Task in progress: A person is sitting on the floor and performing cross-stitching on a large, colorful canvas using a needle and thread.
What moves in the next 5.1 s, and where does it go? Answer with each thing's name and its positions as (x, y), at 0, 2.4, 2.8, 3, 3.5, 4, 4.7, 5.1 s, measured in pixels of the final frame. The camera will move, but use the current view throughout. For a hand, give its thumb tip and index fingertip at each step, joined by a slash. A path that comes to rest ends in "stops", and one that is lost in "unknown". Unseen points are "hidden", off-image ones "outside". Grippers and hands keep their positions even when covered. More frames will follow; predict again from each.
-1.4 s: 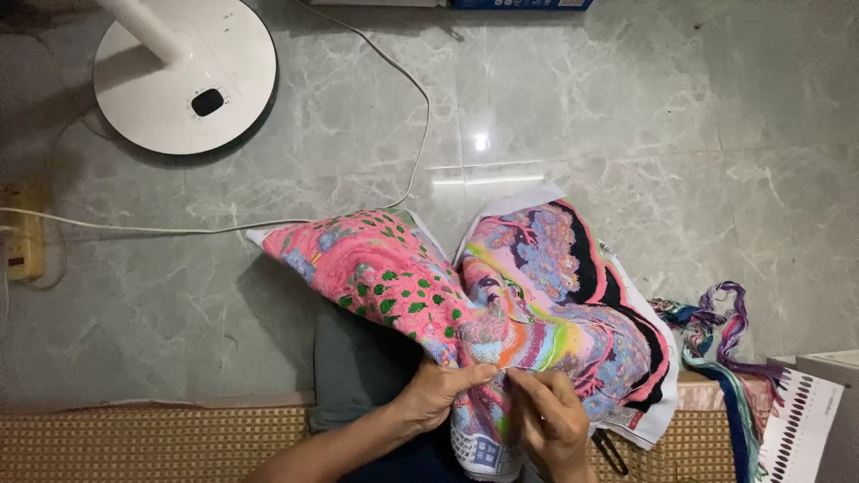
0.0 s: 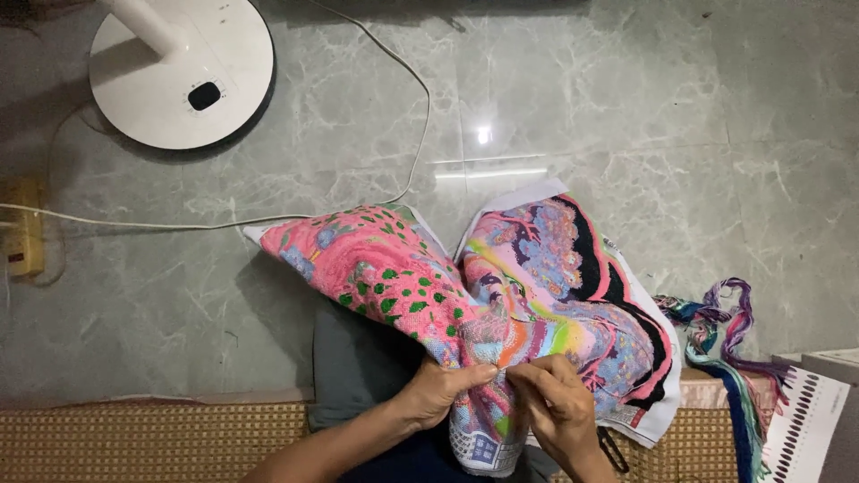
sewing needle with thread: (505, 370) hidden hidden hidden (523, 373) (519, 371) (504, 370) (504, 370)
left hand: (488, 375)/(495, 342) (476, 357)/(486, 340) (480, 379)/(480, 342) (480, 372)/(485, 338) (488, 384)/(491, 348) (489, 385)/(494, 354) (484, 378)/(486, 343) (483, 377)/(487, 351)

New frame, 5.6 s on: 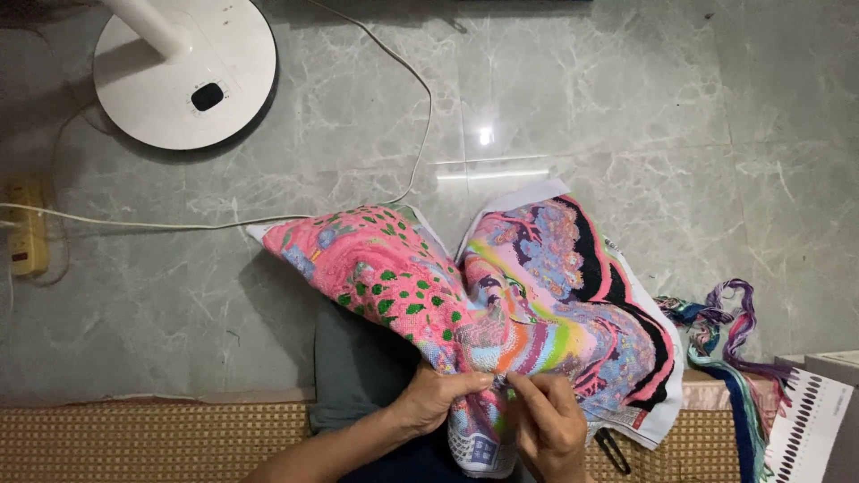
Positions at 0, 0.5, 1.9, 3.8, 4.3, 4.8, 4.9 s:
left hand: (485, 384)/(490, 355) (484, 382)/(489, 359) (483, 382)/(485, 349) (485, 383)/(486, 349) (480, 373)/(482, 339) (483, 372)/(487, 343) (483, 373)/(487, 345)
right hand: (519, 402)/(511, 374) (516, 406)/(509, 373) (515, 390)/(506, 378) (516, 409)/(513, 401) unknown

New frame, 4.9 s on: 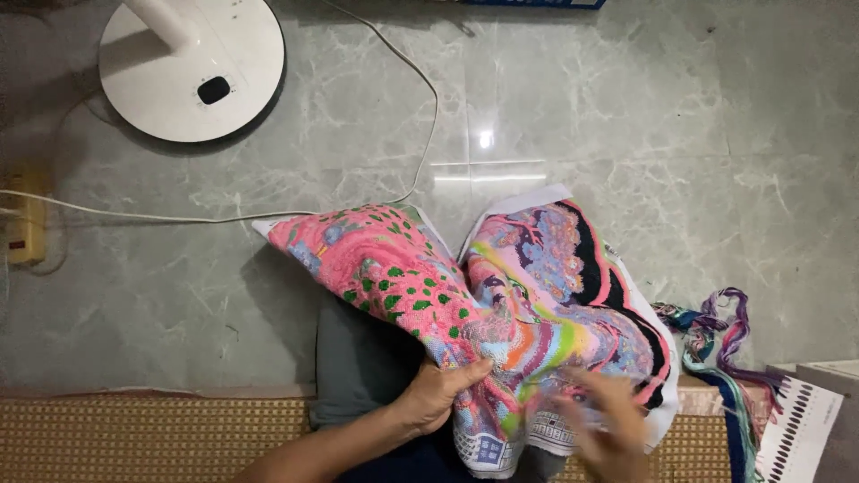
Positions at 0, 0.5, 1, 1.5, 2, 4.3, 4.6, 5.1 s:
right hand: (589, 394)/(575, 380) (513, 391)/(514, 376) (512, 390)/(513, 374) (511, 395)/(511, 375) (514, 388)/(510, 374) outside (590, 406)/(582, 402) (517, 396)/(515, 375)

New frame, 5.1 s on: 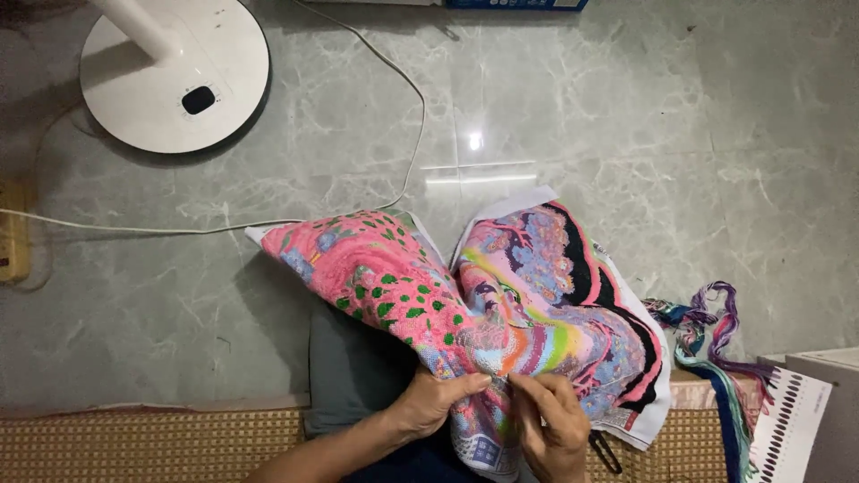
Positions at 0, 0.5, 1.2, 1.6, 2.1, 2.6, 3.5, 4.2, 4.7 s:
right hand: (515, 396)/(513, 376) (515, 402)/(510, 376) (515, 393)/(508, 377) (507, 387)/(504, 379) (509, 385)/(512, 370) (619, 398)/(642, 393) unknown

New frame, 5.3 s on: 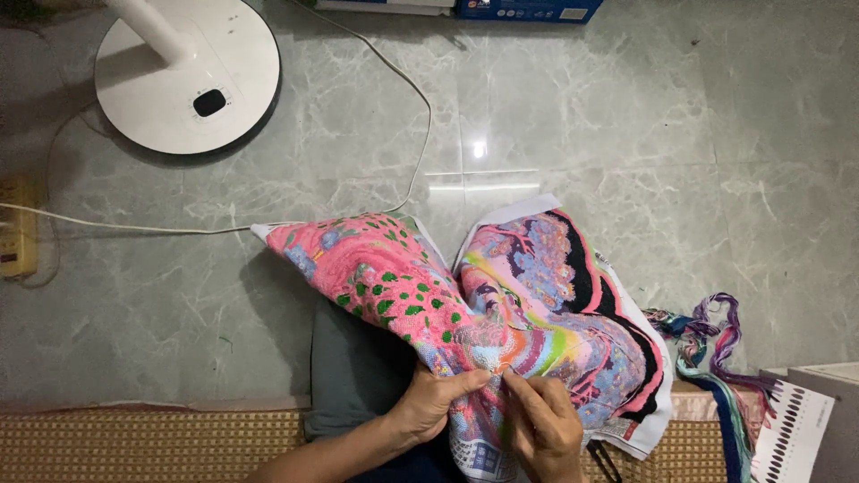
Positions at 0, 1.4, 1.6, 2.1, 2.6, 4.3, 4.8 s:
right hand: (508, 401)/(507, 374) (507, 397)/(505, 370) (502, 390)/(502, 370) (507, 390)/(500, 370) (514, 386)/(511, 382) outside/(837, 435) (517, 409)/(514, 381)

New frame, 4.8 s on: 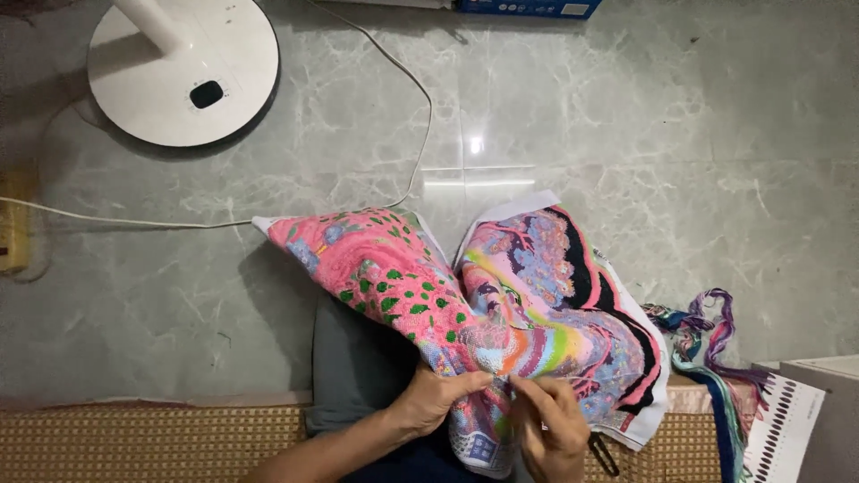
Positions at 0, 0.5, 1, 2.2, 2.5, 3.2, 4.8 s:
sewing needle with thread: (506, 378) (503, 377) (498, 376) (501, 379) (505, 379) (498, 362) hidden
right hand: (517, 405)/(515, 379) (513, 407)/(510, 377) (507, 397)/(506, 374) (512, 395)/(507, 377) (521, 396)/(513, 379) (489, 383)/(494, 363) unknown

